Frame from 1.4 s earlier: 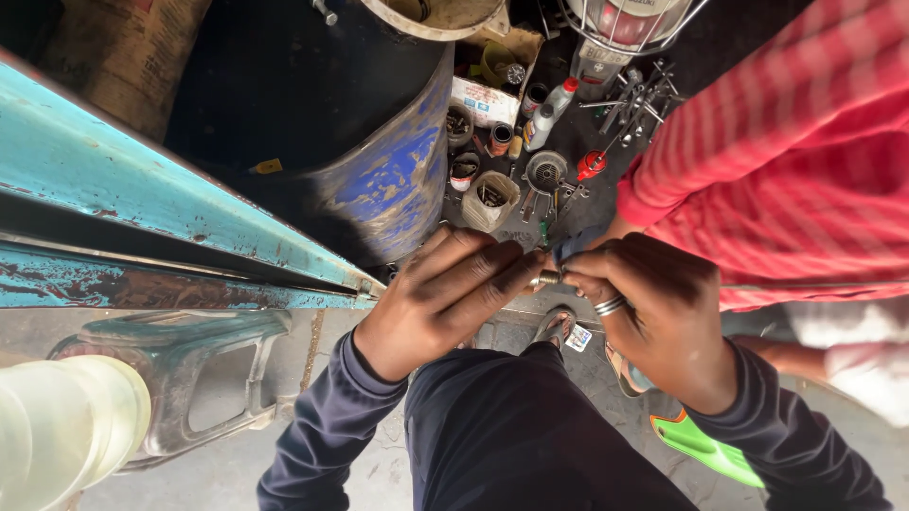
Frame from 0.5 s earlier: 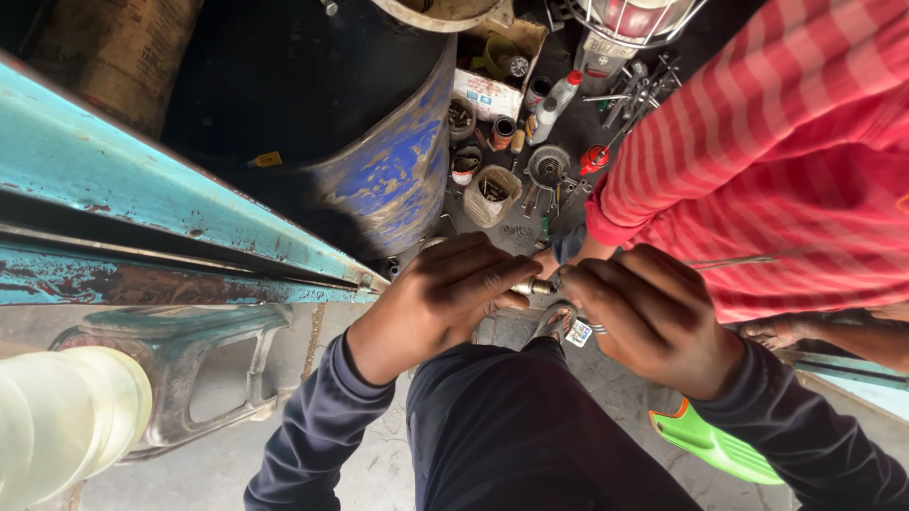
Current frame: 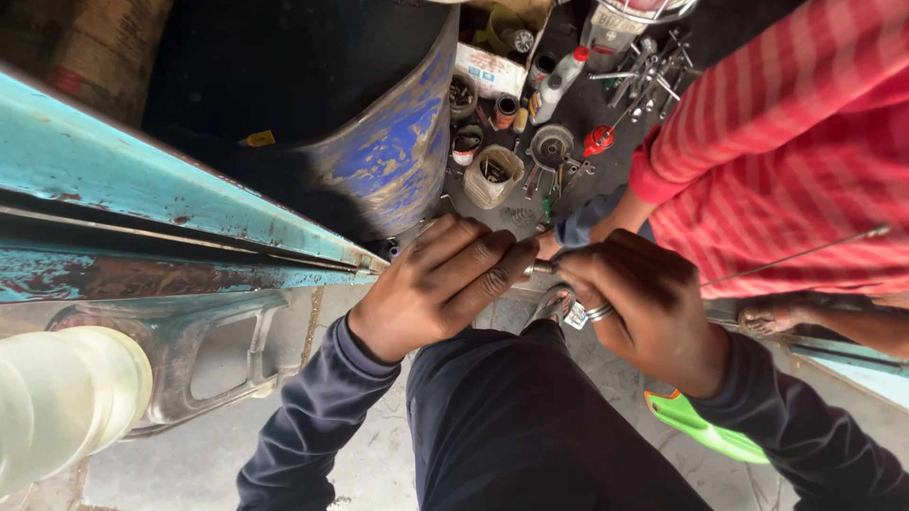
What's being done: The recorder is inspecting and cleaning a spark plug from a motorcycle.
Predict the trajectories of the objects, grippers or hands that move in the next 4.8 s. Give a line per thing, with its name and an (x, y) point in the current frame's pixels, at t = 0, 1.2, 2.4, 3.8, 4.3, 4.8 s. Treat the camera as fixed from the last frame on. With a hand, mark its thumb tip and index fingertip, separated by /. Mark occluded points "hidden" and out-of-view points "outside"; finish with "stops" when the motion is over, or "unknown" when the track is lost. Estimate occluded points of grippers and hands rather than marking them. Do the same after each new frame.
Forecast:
spark plug: (538, 265) (534, 267) (488, 243) (537, 257) (532, 271) (518, 273)
thin metal cable: (774, 264) (770, 238) (689, 243) (750, 290) (752, 302) (757, 317)
left hand: (508, 271)/(535, 237) (510, 286)/(558, 242) (481, 253)/(488, 233) (530, 276)/(543, 237) (525, 291)/(537, 250) (521, 293)/(524, 252)
right hand: (571, 276)/(573, 263) (575, 287)/(563, 259) (762, 177)/(745, 175) (579, 276)/(584, 269) (572, 285)/(574, 273) (572, 290)/(574, 281)

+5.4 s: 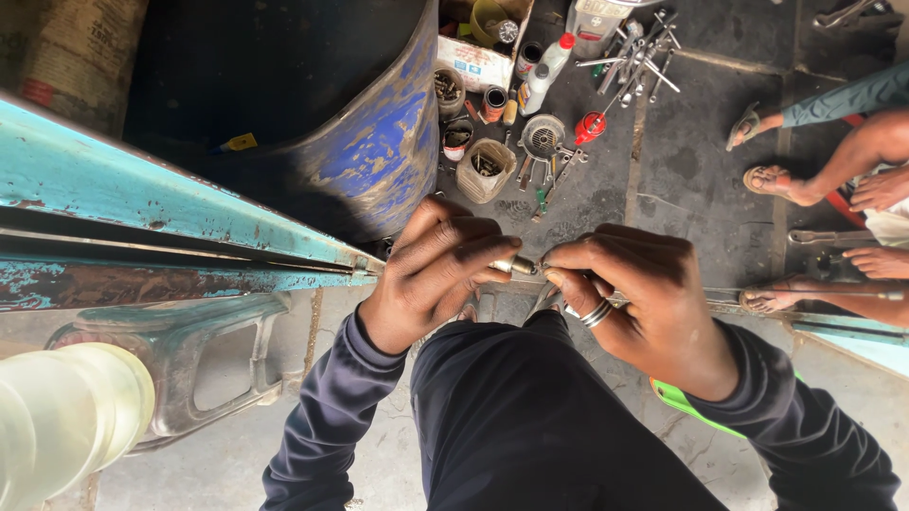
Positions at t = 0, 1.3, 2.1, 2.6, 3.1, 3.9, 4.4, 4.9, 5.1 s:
spark plug: (511, 264) (528, 258) (537, 281) (536, 303) (501, 239) (543, 263) (575, 336) (547, 310) (539, 305)
thin metal cable: (753, 291) (542, 259) (553, 282) (733, 283) (644, 334) (743, 270) (655, 285) (731, 286) (749, 274)
left hand: (506, 285)/(514, 239) (491, 268)/(524, 231) (494, 274)/(529, 246) (538, 324)/(550, 293) (489, 269)/(506, 240) (549, 275)/(554, 241) (576, 352)/(584, 294) (551, 331)/(550, 277) (548, 324)/(543, 271)
right hand: (553, 276)/(555, 265) (550, 268)/(548, 269) (566, 287)/(563, 282) (597, 303)/(576, 283) (666, 262)/(640, 242) (591, 281)/(583, 275) (619, 354)/(619, 340) (594, 328)/(589, 315) (583, 323)/(579, 320)

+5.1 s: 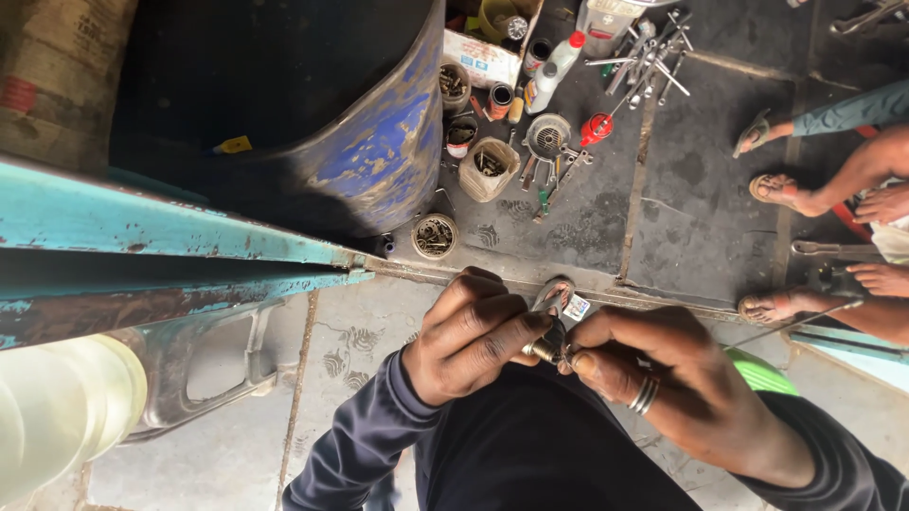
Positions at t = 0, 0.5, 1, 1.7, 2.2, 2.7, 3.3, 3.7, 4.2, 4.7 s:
spark plug: (541, 349) (533, 351) (527, 344) (550, 346) (592, 298) (681, 284) (787, 246) (867, 220) (707, 171) outside
thin metal cable: (767, 334) (772, 339) (569, 327) (724, 333) (831, 304) (897, 129) (814, 268) (896, 273) outside (870, 255)
left hand: (549, 368)/(547, 316) (538, 366)/(540, 317) (519, 362)/(524, 320) (528, 353)/(543, 327) (557, 317)/(577, 285) (667, 304)/(686, 269) (783, 267)/(792, 233) (836, 222)/(863, 199) (704, 178)/(719, 163) outside
right hand: (587, 369)/(582, 364) (575, 375)/(570, 371) (570, 351)/(566, 335) (587, 347)/(574, 332) (623, 297)/(611, 285) (733, 276)/(717, 267) (837, 246)/(818, 226) (867, 236)/(863, 230) outside (907, 242)/(888, 244)

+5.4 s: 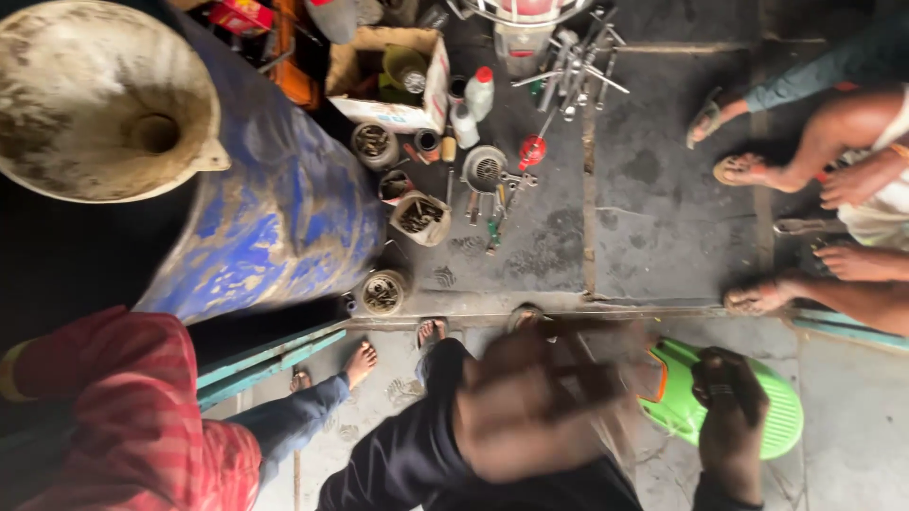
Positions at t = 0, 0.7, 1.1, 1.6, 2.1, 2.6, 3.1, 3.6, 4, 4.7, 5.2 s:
spark plug: (635, 409) (659, 450) (664, 465) (644, 460) (637, 402) (630, 352) (642, 358) (638, 346) (617, 329) (635, 358) (631, 341)
thin metal cable: (678, 372) (724, 427) (716, 440) (694, 431) (634, 398) (652, 398) (831, 467) (645, 396) (634, 394) (855, 479) outside
left hand: (615, 428)/(618, 410) (669, 457)/(664, 431) (670, 465)/(667, 439) (631, 448)/(653, 431) (548, 227)/(538, 214) (636, 361)/(634, 335) (647, 372)/(648, 346) (619, 346)/(628, 322) (614, 364)/(625, 335) (644, 378)/(644, 346) (639, 365)/(631, 333)
right hand: (714, 364)/(704, 356) (722, 465)/(730, 450) (697, 481)/(706, 472) (685, 468)/(685, 455) (724, 408)/(692, 386) (675, 356)/(674, 356) (680, 364)/(680, 362) (657, 354)/(659, 363) (669, 341)/(655, 322) (682, 359)/(694, 365) (692, 344)/(685, 337)

